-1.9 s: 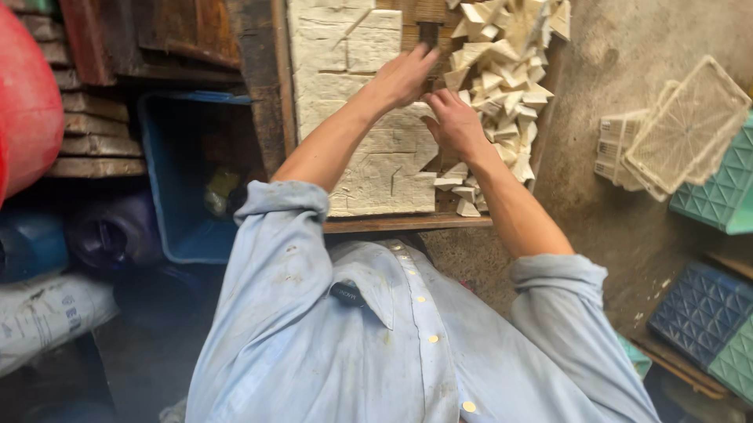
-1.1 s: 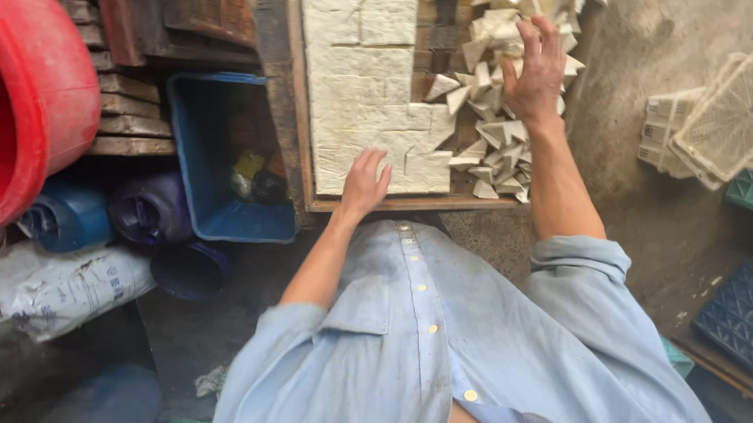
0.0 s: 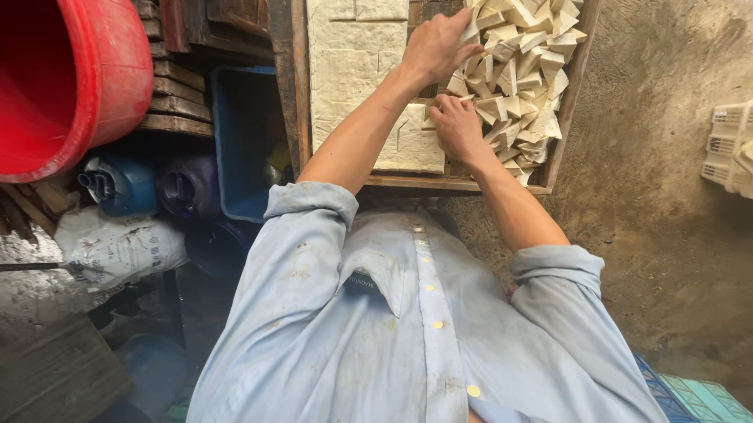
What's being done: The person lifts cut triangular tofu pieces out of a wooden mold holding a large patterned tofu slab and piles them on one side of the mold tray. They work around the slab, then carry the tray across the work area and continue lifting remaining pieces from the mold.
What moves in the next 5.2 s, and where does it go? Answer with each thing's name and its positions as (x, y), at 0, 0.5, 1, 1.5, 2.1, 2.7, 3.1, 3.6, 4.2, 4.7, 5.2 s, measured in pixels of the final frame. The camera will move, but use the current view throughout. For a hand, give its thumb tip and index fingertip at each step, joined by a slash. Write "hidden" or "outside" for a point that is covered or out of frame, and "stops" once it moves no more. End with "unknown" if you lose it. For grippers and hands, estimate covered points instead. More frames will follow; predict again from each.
right hand: (445, 120)/(435, 109) (441, 142)/(448, 122) (438, 168)/(441, 147) (431, 166)/(441, 151) (430, 146)/(440, 126) (419, 169)/(422, 147) (470, 122)/(484, 113) (510, 60)/(524, 52) outside outside outside

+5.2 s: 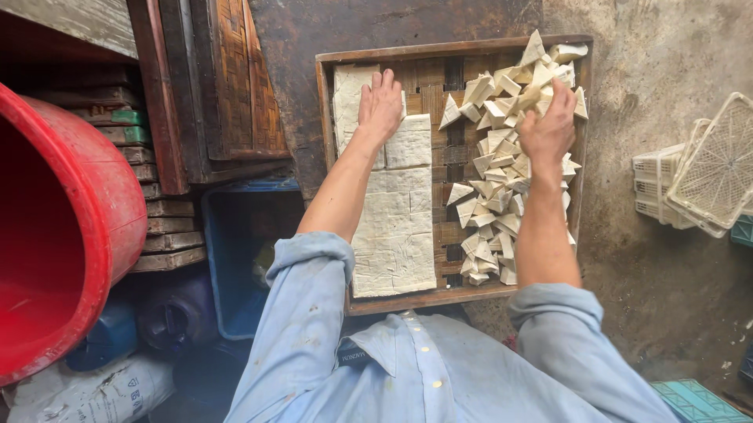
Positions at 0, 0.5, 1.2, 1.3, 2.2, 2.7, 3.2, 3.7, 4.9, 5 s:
handful of tofu triangles: (400, 103) (431, 89) hidden hidden hidden hidden hidden hidden hidden hidden
left hand: (397, 101)/(397, 87) (436, 83)/(440, 50) (391, 126)/(399, 109) (409, 122)/(412, 96) (399, 158)/(395, 139) (425, 143)/(417, 118) (452, 141)/(438, 124) (387, 172)/(395, 156) (442, 146)/(434, 127) (457, 140)/(449, 114)
right hand: (527, 108)/(553, 82) (400, 131)/(413, 110) (473, 133)/(487, 111) (433, 159)/(440, 139) (438, 191)/(434, 171) (406, 219)/(414, 202) (427, 213)/(428, 195) (407, 242)/(414, 217) (432, 225)/(443, 204) (430, 261)/(424, 242)

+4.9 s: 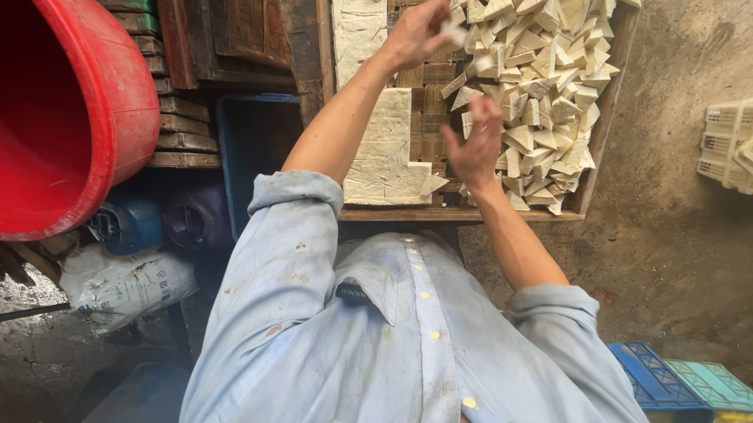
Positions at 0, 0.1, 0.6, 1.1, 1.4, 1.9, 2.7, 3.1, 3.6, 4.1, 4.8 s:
handful of tofu triangles: hidden hidden (397, 104) (398, 105) (396, 106) (543, 63) hidden hidden hidden hidden hidden
triangular tofu piece: hidden hidden hidden hidden hidden (417, 183) (417, 183) (414, 175) (456, 129) (524, 87) hidden
left hand: (458, 39)/(452, 14) (474, 26)/outside (403, 64)/(410, 46) (388, 84)/(396, 69) (399, 80)/(401, 66) (408, 95)/(419, 66) (390, 172)/(388, 157) (397, 177)/(401, 162) (407, 146)/(415, 133) (480, 73)/(463, 45) (397, 194)/(397, 175)
right hand: (440, 140)/(452, 112) (435, 182)/(430, 158) (398, 137)/(431, 93) (415, 110)/(416, 81) (380, 102)/(398, 83) (509, 80)/(540, 54) (433, 128)/(441, 109) (410, 188)/(416, 166) (451, 137)/(454, 122) (495, 101)/(513, 82) (431, 169)/(434, 155)

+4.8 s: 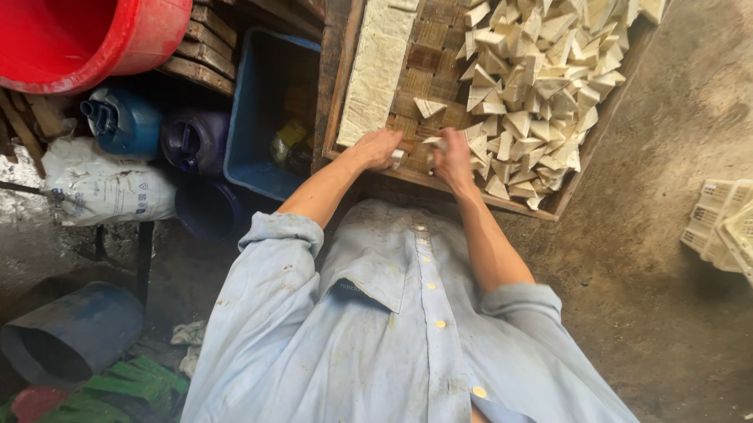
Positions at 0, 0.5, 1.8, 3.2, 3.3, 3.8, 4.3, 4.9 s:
left hand: (393, 163)/(399, 145) (479, 140)/(475, 122) outside outside outside outside (379, 116)/(380, 106) (358, 76)/(359, 66)
right hand: (432, 145)/(438, 132) (495, 54)/(510, 39) outside (518, 89)/(524, 81) (517, 94)/(522, 86) (502, 92)/(510, 83) outside outside

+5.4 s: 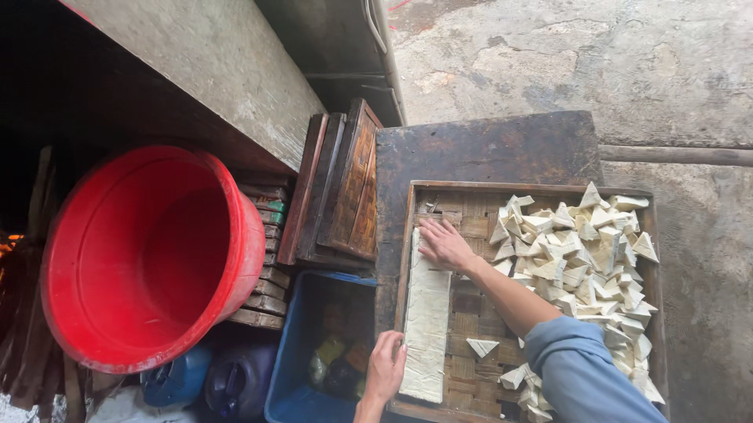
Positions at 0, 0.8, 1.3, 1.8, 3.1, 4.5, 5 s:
left hand: (404, 347)/(401, 337) (394, 359)/(392, 350) (443, 287)/(441, 276) (471, 270)/(467, 253) (427, 378)/(426, 367) (429, 288)/(433, 265) (445, 285)/(443, 276)
right hand: (418, 248)/(420, 226) (412, 247)/(419, 231) (545, 284)/(561, 261) (571, 342)/(578, 333) (435, 266)/(438, 253) (428, 290)/(433, 273) (524, 320)/(533, 311)

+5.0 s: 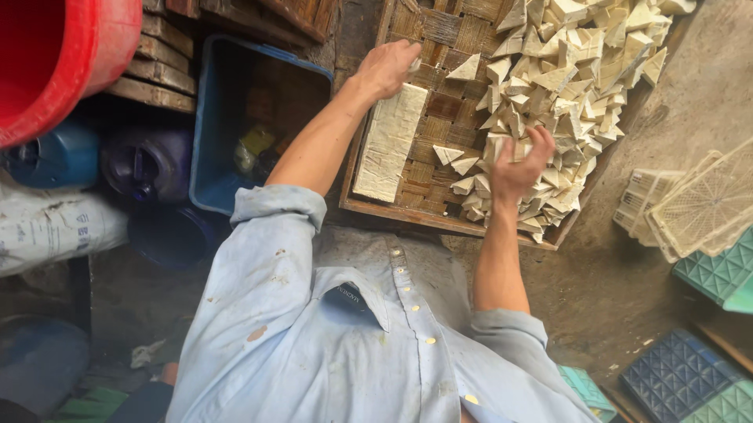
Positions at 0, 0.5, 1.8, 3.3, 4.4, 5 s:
left hand: (417, 72)/(416, 58) (536, 124)/(545, 64) (385, 115)/(396, 96) (369, 175)/(366, 165) (369, 152)/(374, 139) (365, 145)/(371, 137)
right hand: (498, 125)/(510, 116) (383, 96)/(402, 69) (394, 127)/(402, 103) (398, 143)/(403, 121) (477, 175)/(493, 164) (411, 163)/(417, 147)

